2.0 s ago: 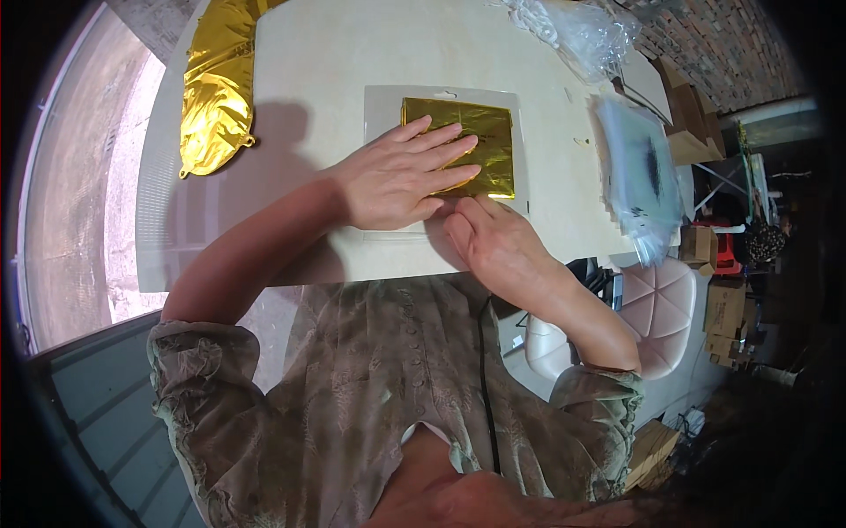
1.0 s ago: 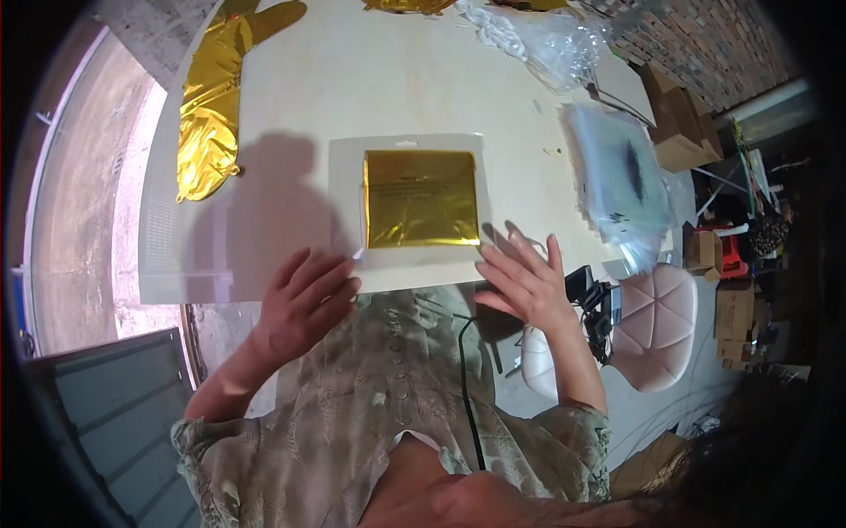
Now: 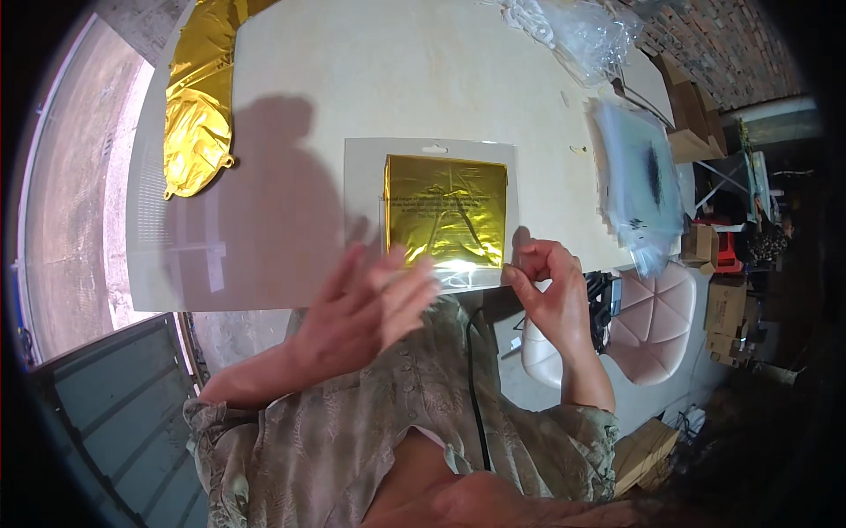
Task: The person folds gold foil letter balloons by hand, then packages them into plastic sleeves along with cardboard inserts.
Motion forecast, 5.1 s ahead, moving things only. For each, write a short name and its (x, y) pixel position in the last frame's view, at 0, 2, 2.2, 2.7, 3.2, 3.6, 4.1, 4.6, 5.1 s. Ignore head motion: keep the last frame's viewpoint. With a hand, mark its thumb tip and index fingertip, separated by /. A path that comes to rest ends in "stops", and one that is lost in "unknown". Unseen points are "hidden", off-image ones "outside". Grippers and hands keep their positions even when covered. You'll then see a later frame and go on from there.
left hand: (395, 305)/(406, 272) (344, 233)/(347, 212) (374, 228)/(383, 207) (358, 25)/(357, 20) outside outside outside outside outside
right hand: (510, 271)/(525, 254) (588, 216)/(582, 207) (585, 265)/(585, 258) (572, 33)/(570, 10) outside outside unknown

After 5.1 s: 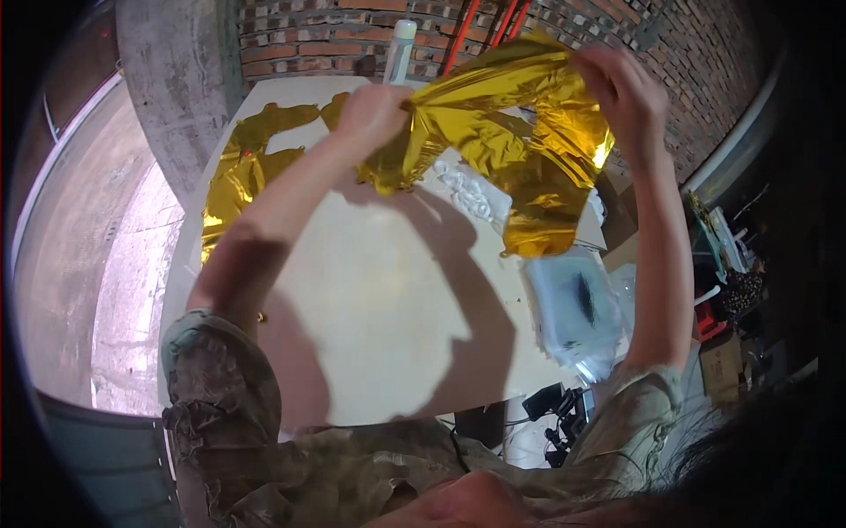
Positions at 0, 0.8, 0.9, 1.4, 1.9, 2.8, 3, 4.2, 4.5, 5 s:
gold foil letter A balloon: (502, 125) (376, 327) (372, 329) (371, 325) (318, 282) stops
gold foil letter balloon with rounded lobes: (503, 143) (503, 143) (503, 143) (499, 142) (497, 140) (530, 119) (600, 114) (520, 322) (541, 319) (405, 286)
left hand: (398, 113)/(406, 107) (275, 265)/(288, 260) (273, 265)/(283, 260) (304, 250)/(292, 242) (484, 165)/(487, 150) (499, 178)/(489, 173) (496, 179)/(487, 173) (485, 371)/(485, 354) (485, 386)/(482, 368) (349, 359)/(332, 325)
right hand: (567, 71)/(566, 61) (443, 318)/(443, 280) (449, 295)/(449, 267) (490, 167)/(496, 163) (508, 141)/(511, 140) (595, 104)/(597, 111) (647, 113)/(649, 120) (558, 255)/(563, 243) (589, 245)/(589, 242) (422, 183)/(426, 176)

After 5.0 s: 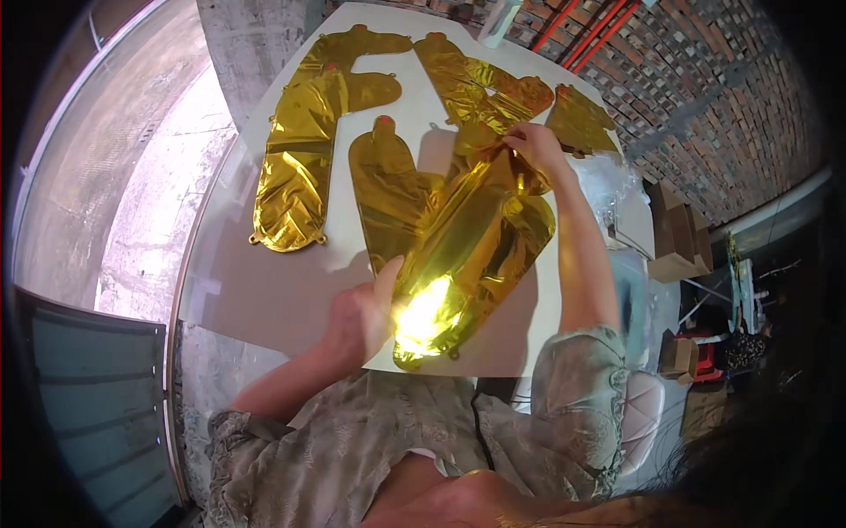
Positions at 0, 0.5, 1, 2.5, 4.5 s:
gold foil letter balloon with rounded lobes: (472, 238) (440, 209) (431, 234) (398, 225) (398, 225)
gold foil letter F balloon: (307, 119) (307, 119) (307, 119) (311, 138) (344, 82)
left hand: (406, 301)/(397, 262) (375, 295)/(370, 272) (375, 332)/(384, 308) (282, 213)/(278, 217) (286, 244)/(309, 223)
right hand: (508, 140)/(512, 134) (445, 280)/(443, 243) (429, 351)/(423, 321) (322, 206)/(308, 194) (339, 12)/(348, 12)

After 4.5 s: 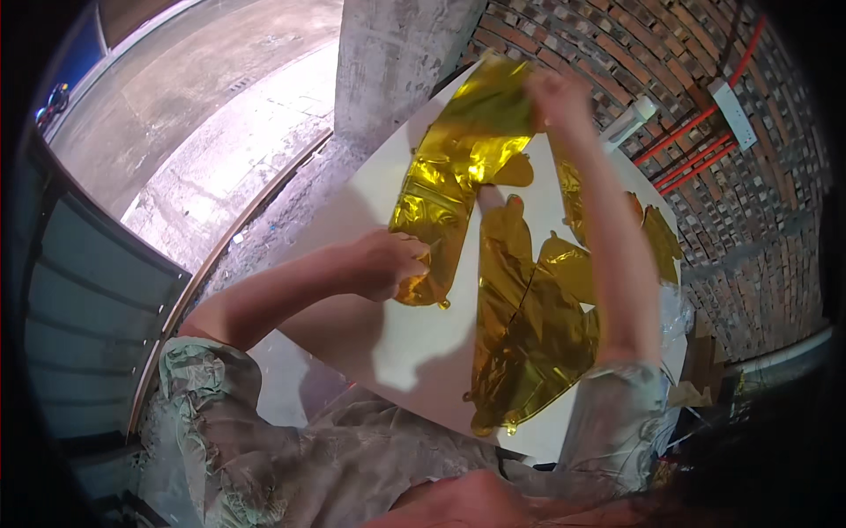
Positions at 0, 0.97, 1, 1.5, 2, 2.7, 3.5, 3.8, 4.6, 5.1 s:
gold foil letter F balloon: (473, 139) (559, 241) (562, 257) (568, 325) (539, 327) (534, 324) (533, 327) (533, 325) (551, 331) (553, 318)
left hand: (388, 281)/(415, 269) (537, 137)/(546, 157) (541, 154)/(545, 165) (606, 237)/(597, 216) (547, 235)/(541, 230) (543, 235)/(540, 225) (543, 238)/(543, 229) (544, 235)/(544, 229) (452, 397)/(469, 384) (450, 401)/(465, 387)
right hand: (515, 81)/(517, 83) (631, 306)/(625, 288) (618, 331)/(612, 317) (518, 435)/(517, 424) (500, 426)/(499, 415) (500, 421)/(503, 406) (484, 441)/(481, 428) (480, 444)/(480, 432) (495, 424)/(507, 398) (508, 356)/(524, 323)

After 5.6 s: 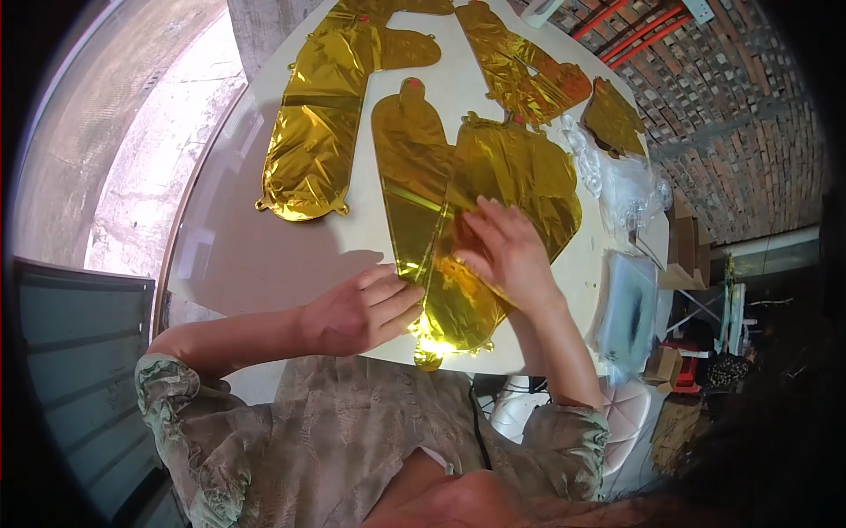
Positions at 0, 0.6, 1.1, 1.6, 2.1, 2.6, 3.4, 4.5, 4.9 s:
gold foil letter A balloon: (414, 178) (414, 178) (414, 178) (414, 178) (414, 178) (414, 178) (414, 178) (448, 190) (462, 197)
gold foil letter F balloon: (486, 205) (485, 226) (482, 223) (479, 219) (474, 226) (474, 228) (475, 224) (505, 219) (505, 224)
left hand: (400, 334)/(415, 308) (405, 352)/(428, 315) (403, 355)/(431, 318) (370, 293)/(383, 270) (389, 342)/(404, 314) (387, 323)/(412, 307) (398, 316)/(409, 281) (468, 108)/(456, 110) (429, 190)/(443, 161)
right hand: (464, 249)/(475, 211) (498, 130)/(476, 116) (488, 127)/(470, 115) (434, 305)/(416, 279) (450, 362)/(447, 330) (446, 357)/(443, 330) (435, 355)/(432, 329) (437, 293)/(437, 254) (438, 292)/(442, 256)

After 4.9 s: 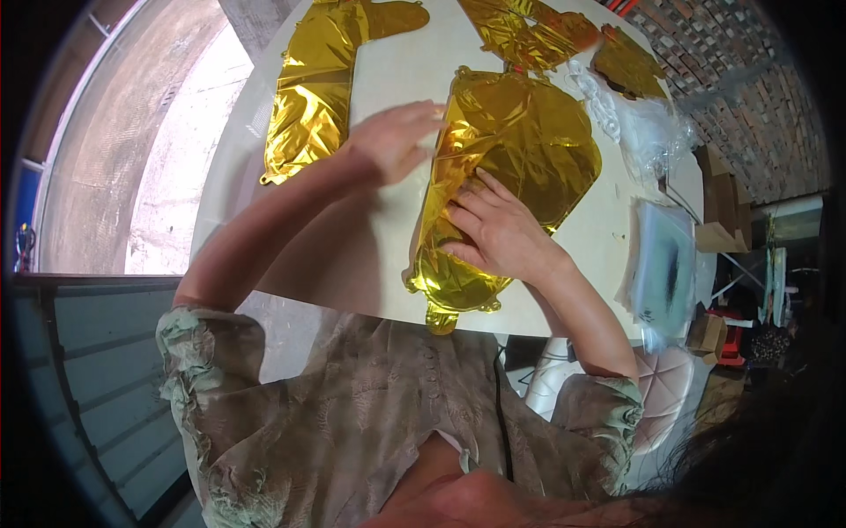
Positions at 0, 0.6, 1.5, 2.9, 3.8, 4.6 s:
gold foil letter A balloon: (463, 148) (468, 171) (471, 173) (480, 170) (483, 176) (480, 186)
gold foil letter F balloon: (513, 172) (502, 182) (503, 182) (510, 190) (500, 199) (476, 213)
left hand: (430, 146)/(440, 116) (439, 189)/(460, 150) (452, 176)/(468, 140) (505, 139)/(514, 119) (511, 143)/(521, 124) (515, 138)/(535, 107)
right hand: (448, 248)/(448, 210) (457, 268)/(455, 242) (431, 293)/(426, 265) (423, 290)/(417, 263) (561, 119)/(574, 127) (510, 194)/(528, 156)

